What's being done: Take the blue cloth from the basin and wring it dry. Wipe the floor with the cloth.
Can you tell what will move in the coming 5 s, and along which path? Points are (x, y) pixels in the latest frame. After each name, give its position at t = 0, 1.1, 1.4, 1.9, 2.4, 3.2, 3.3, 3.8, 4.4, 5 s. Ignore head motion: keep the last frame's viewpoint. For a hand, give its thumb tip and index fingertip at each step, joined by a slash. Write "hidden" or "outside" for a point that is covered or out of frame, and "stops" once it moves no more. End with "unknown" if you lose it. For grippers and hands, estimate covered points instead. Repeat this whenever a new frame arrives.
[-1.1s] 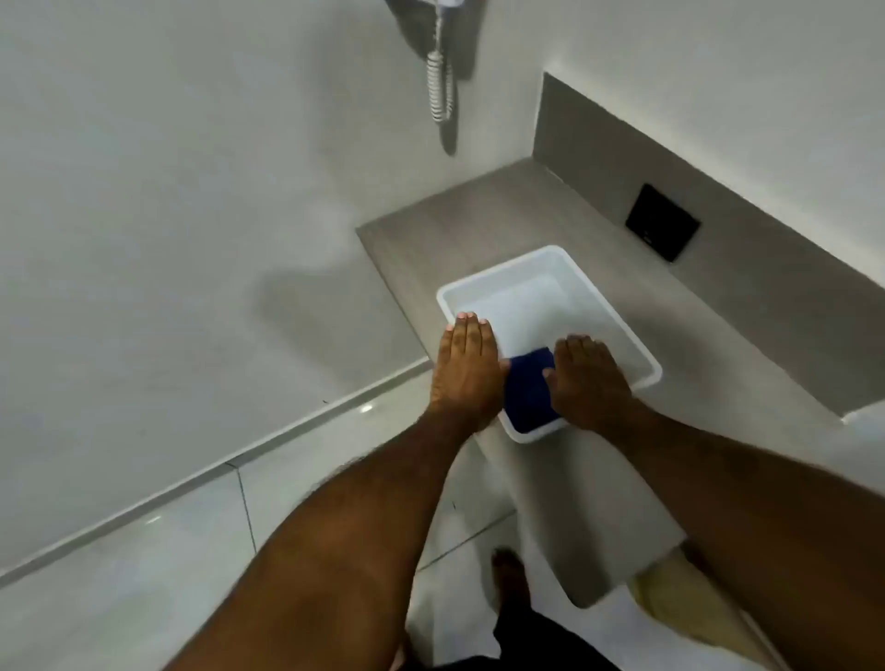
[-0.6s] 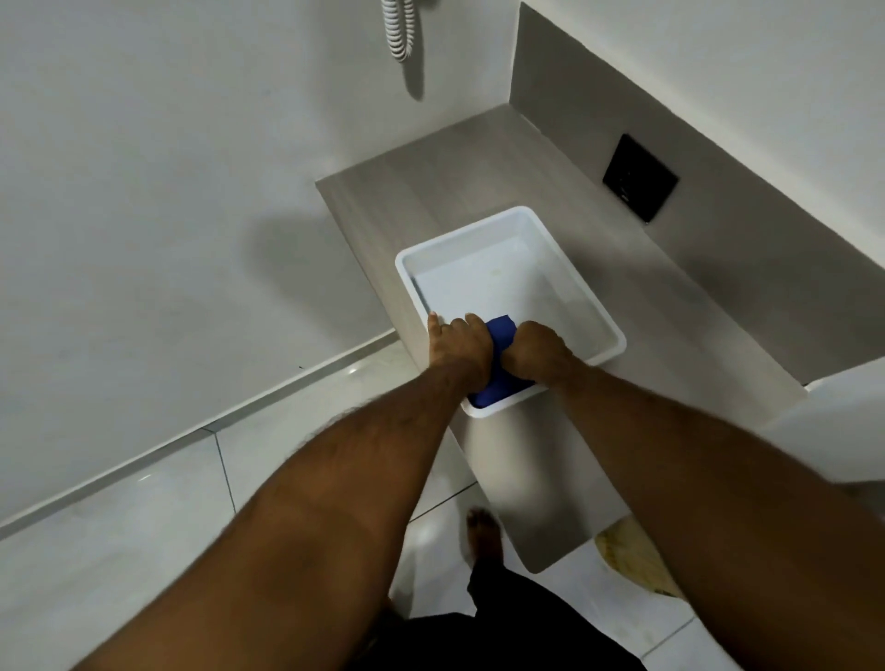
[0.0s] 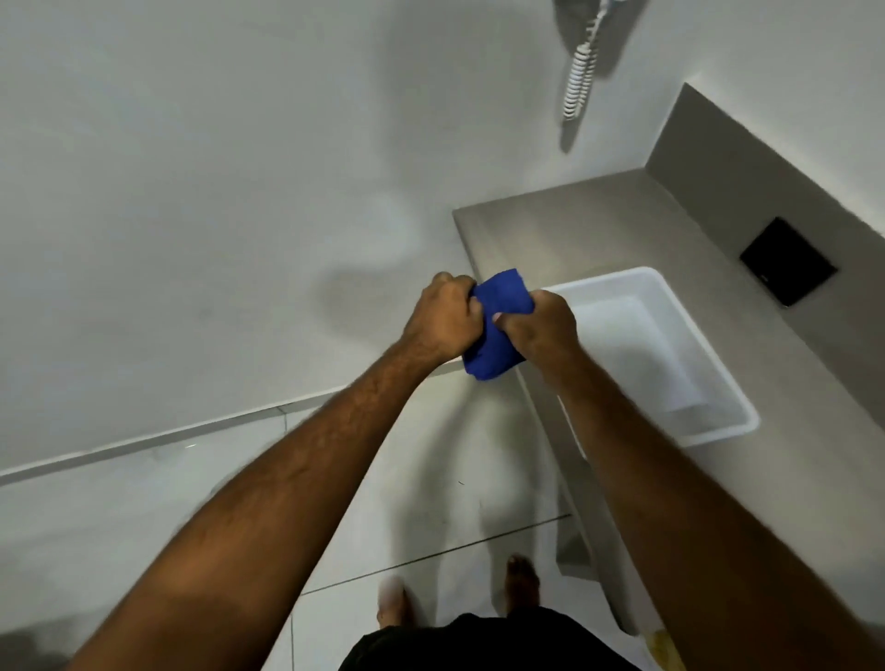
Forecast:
blue cloth: (496, 324) (451, 519) (448, 516) (437, 523) (443, 518) (481, 527) (475, 507) (451, 471) (491, 423) (464, 408)
left hand: (467, 299)/(468, 313) (438, 520)/(438, 522) (413, 504)/(399, 486) (406, 506)/(396, 488) (407, 506)/(397, 488) (429, 506)/(416, 487) (427, 506)/(415, 486) (403, 495)/(392, 478) (403, 495)/(392, 478) (420, 445)/(406, 431)
right hand: (501, 317)/(508, 313) (458, 516)/(461, 507) (442, 527)/(457, 508) (441, 541)/(435, 514) (447, 534)/(432, 516) (473, 545)/(472, 517) (470, 518)/(470, 493) (451, 482)/(448, 461) (483, 427)/(496, 412) (454, 418)/(465, 399)

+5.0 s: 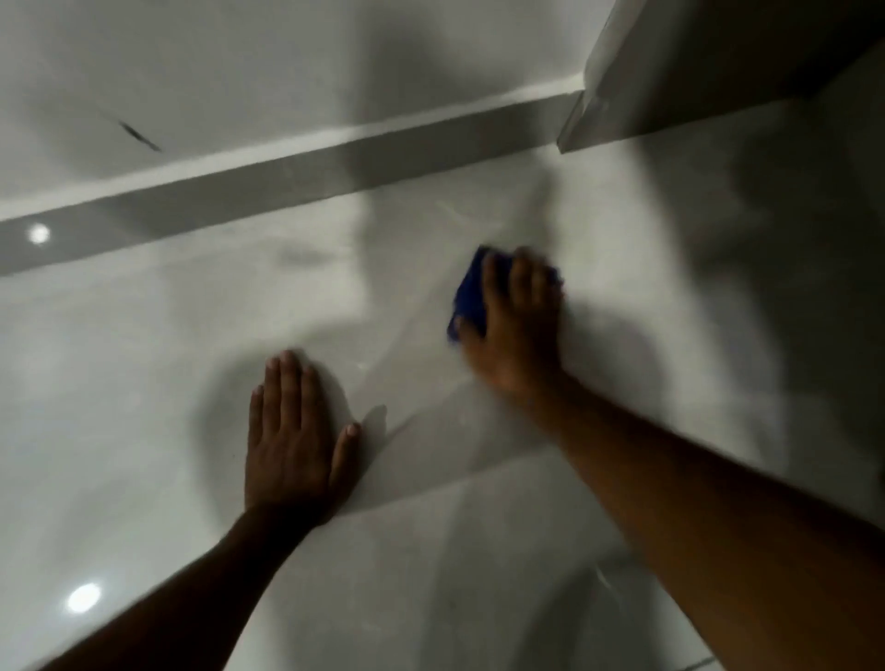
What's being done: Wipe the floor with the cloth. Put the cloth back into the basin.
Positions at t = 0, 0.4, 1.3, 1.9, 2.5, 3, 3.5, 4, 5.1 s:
blue cloth: (498, 291) (516, 270) (243, 365) (177, 402) (196, 347) (539, 530) (468, 525) outside hidden
left hand: (352, 421)/(303, 370) (355, 426)/(304, 371) (123, 489)/(66, 456) (128, 501)/(72, 451) (124, 511)/(76, 457) outside/(248, 641) outside/(246, 642) outside/(236, 667) unknown
right hand: (461, 322)/(496, 260) (482, 294)/(527, 242) (217, 415)/(228, 347) (196, 441)/(158, 396) (212, 387)/(188, 333) (517, 566)/(547, 494) (458, 586)/(445, 498) outside/(440, 649) unknown

